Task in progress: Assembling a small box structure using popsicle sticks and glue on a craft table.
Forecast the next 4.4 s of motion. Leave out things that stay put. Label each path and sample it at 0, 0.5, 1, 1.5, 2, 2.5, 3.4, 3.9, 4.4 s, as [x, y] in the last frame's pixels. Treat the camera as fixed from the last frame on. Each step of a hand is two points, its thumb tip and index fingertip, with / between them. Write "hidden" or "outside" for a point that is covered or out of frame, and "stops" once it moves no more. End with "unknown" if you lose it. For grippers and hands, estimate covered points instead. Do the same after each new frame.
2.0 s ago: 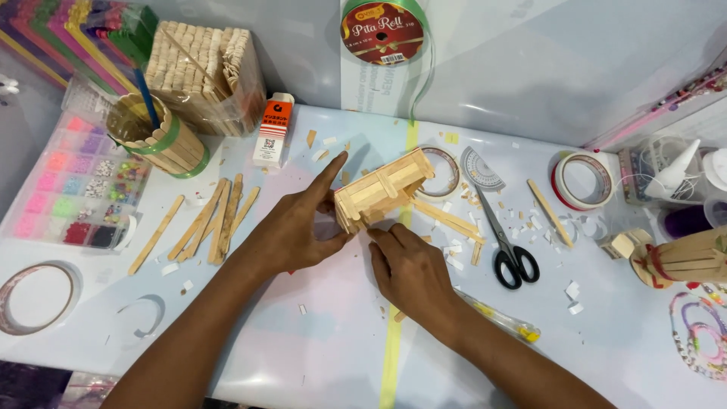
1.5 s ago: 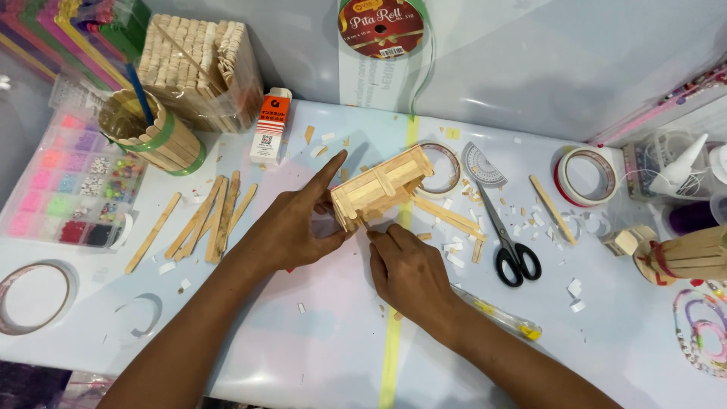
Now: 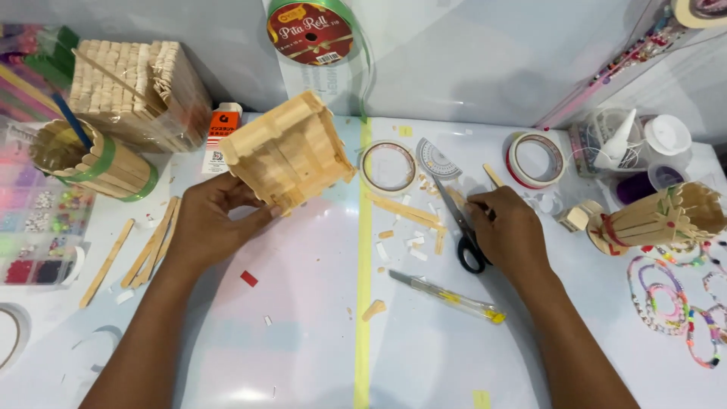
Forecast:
popsicle stick box: [286, 153] [269, 152] [283, 207] [294, 192] [307, 191] [306, 244] [309, 256] stops
thin white double-sided tape roll: [389, 167] [389, 167] [389, 167] [389, 167] [389, 166] [411, 166] [401, 190] [391, 193] [391, 193]
small cut popsicle stick piece: [350, 176] [350, 176] [351, 180] [392, 162] hidden hidden hidden hidden hidden
short wooden stick offcut: hidden [323, 180] [323, 180] [323, 180] [323, 180] [323, 180] [323, 180] [326, 181] [324, 165]
left hand: [278, 214]/[269, 182] [263, 214]/[252, 184] [255, 254]/[260, 211] [269, 245]/[248, 166] [265, 189]/[257, 180] [253, 227]/[260, 212] [288, 185]/[294, 178] [313, 180]/[316, 173] [313, 175]/[317, 171]
right hand: [476, 204]/[469, 197] [378, 196]/[373, 189] [352, 178]/[351, 174] [398, 168]/[389, 161] [395, 199]/[386, 194] [432, 185]/[428, 173] [421, 210]/[411, 207] [406, 184]/[396, 177] [366, 153]/[357, 151]

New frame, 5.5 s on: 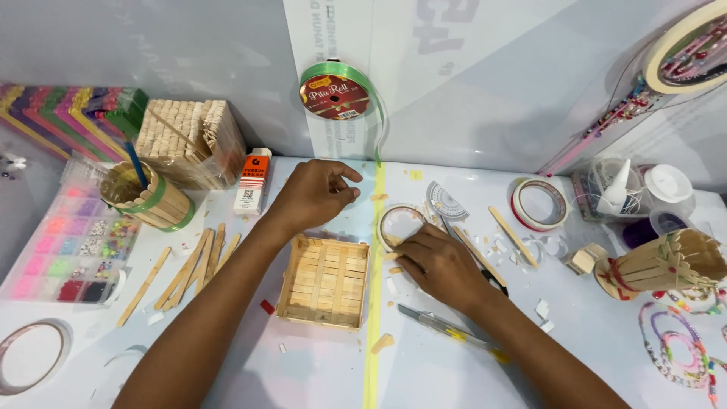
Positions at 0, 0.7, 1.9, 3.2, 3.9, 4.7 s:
thin white double-sided tape roll: [402, 226] [422, 257] [420, 264] [435, 262] [439, 266] [435, 259]
small cut popsicle stick piece: hidden [455, 257] hidden [468, 226] [421, 275] [422, 278]
left hand: [349, 193]/[358, 181] [392, 263]/[402, 228] [387, 252]/[389, 250] [418, 280]/[417, 288] [410, 277]/[415, 278] [409, 280]/[412, 285]
right hand: [398, 257]/[396, 254] [451, 271]/[448, 255] [450, 281]/[443, 267] [468, 239]/[466, 226] [435, 276]/[421, 266] [434, 282]/[422, 271]

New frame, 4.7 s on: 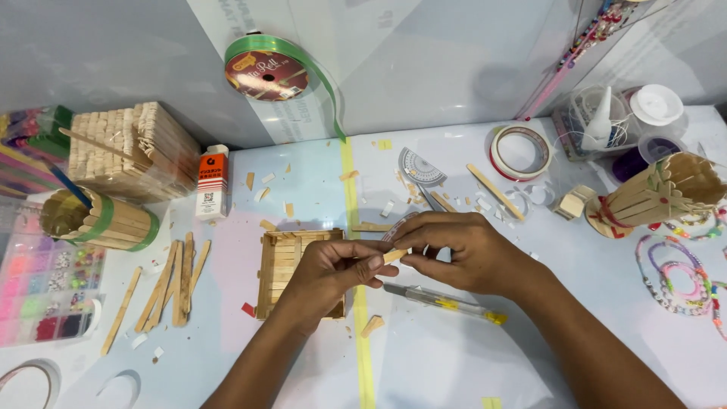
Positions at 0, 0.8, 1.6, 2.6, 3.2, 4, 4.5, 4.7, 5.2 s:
thin white double-sided tape roll: [409, 232] [407, 233] [405, 232] [402, 231] [400, 234] [394, 231] [386, 231] [389, 233] [407, 250]
small cut popsicle stick piece: [394, 256] [394, 258] [392, 258] [389, 258] [388, 259] [382, 259] [387, 260] [387, 260] [388, 273]
left hand: [382, 260]/[389, 263] [382, 261]/[390, 264] [381, 260]/[389, 262] [383, 262]/[387, 262] [380, 262]/[386, 259] [387, 271]/[384, 269] [382, 272]/[380, 269] [380, 276]/[379, 272] [377, 283]/[376, 282]
right hand: [405, 259]/[390, 249] [403, 261]/[390, 253] [402, 262]/[388, 255] [397, 262]/[387, 255] [393, 258]/[384, 254] [389, 257]/[382, 254] [390, 262]/[384, 257] [390, 262]/[378, 251] [395, 272]/[383, 261]

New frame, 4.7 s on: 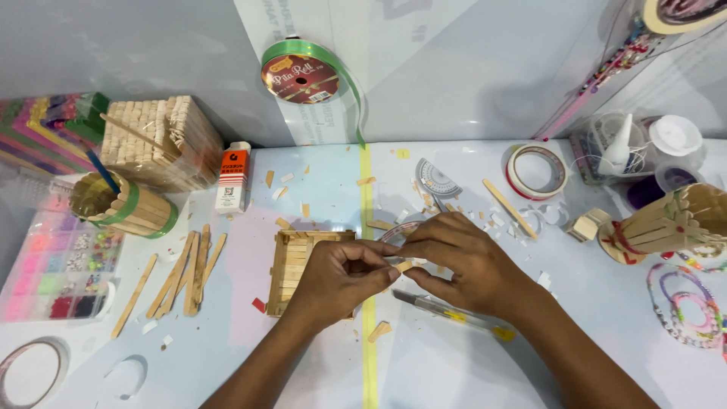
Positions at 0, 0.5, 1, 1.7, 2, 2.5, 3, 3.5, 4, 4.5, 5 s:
thin white double-sided tape roll: [407, 239] [425, 257] [431, 253] [428, 259] [428, 259] [423, 258] [428, 257] [425, 254] [407, 236] [364, 201] [364, 200]
black-handled scissors: [443, 208] [443, 208] [443, 208] [443, 208] [443, 208] [443, 208] [443, 208] [443, 208] [443, 208] [443, 208] [456, 251]
small cut popsicle stick piece: [403, 266] [404, 278] [401, 286] [399, 274] [399, 273] [398, 271] [399, 267] [401, 265] [395, 263] [360, 225] [360, 221]
left hand: [395, 281]/[393, 277] [393, 287]/[391, 286] [389, 291]/[383, 293] [387, 275]/[382, 278] [386, 269]/[388, 270] [399, 270]/[398, 280] [397, 265]/[398, 273] [395, 262]/[400, 271] [391, 256]/[394, 261] [352, 220]/[364, 221] [354, 220]/[365, 222]
right hand: [406, 268]/[395, 255] [411, 277]/[400, 265] [413, 277]/[409, 269] [412, 275]/[411, 265] [412, 274]/[412, 264] [408, 270]/[409, 265] [408, 272]/[410, 261] [423, 265]/[409, 251] [417, 252]/[406, 235] [475, 261]/[486, 253] [476, 273]/[482, 228]

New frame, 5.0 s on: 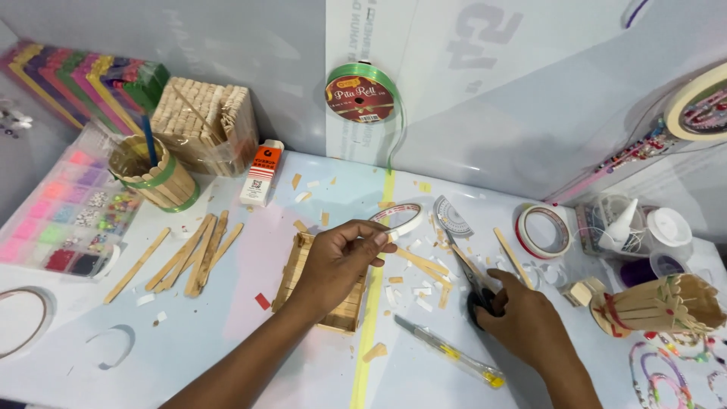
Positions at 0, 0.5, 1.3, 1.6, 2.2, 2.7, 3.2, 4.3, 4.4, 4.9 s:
thin white double-sided tape roll: [395, 220] [395, 225] [397, 221] [408, 232] [411, 232] [410, 232] [408, 232] [398, 216] [389, 206] [394, 210]
black-handled scissors: [477, 286] [496, 293] [435, 308] [430, 301] [421, 286] [419, 287] [418, 289] [482, 265] [483, 259] [479, 274]
small cut popsicle stick piece: [387, 239] [385, 241] [383, 239] [393, 249] [397, 253] [396, 253] [394, 251] [380, 237] [371, 227] [380, 233]
left hand: [383, 236]/[391, 241] [383, 236]/[391, 242] [382, 234]/[391, 240] [392, 244]/[398, 250] [395, 249]/[400, 256] [395, 251]/[399, 256] [394, 249]/[399, 257] [377, 235]/[383, 240] [367, 226]/[376, 231] [375, 234]/[383, 234]
right hand: [478, 313]/[489, 272] [500, 317]/[491, 290] [446, 342]/[430, 315] [431, 327]/[422, 303] [420, 314]/[410, 292] [419, 312]/[410, 291] [415, 309]/[409, 291] [490, 297]/[472, 267] [471, 282]/[473, 258] [474, 295]/[484, 291]

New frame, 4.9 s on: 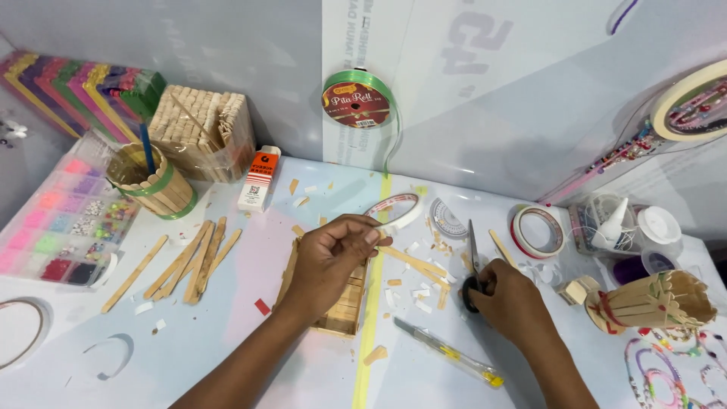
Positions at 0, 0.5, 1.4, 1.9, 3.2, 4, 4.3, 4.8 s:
thin white double-sided tape roll: [392, 212] [429, 264] [434, 248] stops
small cut popsicle stick piece: [378, 235] [418, 276] [380, 241] [401, 265] stops
left hand: [374, 236]/[381, 236] [409, 278]/[415, 281] [374, 242]/[381, 229] [394, 267]/[397, 247] [404, 274]/[397, 253] [389, 254]/[393, 256] [398, 267]/[396, 275] [401, 266]/[394, 275]
right hand: [471, 294]/[481, 291] [446, 286]/[450, 243] [414, 254]/[418, 247] [402, 267]/[400, 269] [415, 269]/[418, 276] [416, 266]/[416, 279] [408, 268]/[408, 282] [409, 266]/[405, 280]

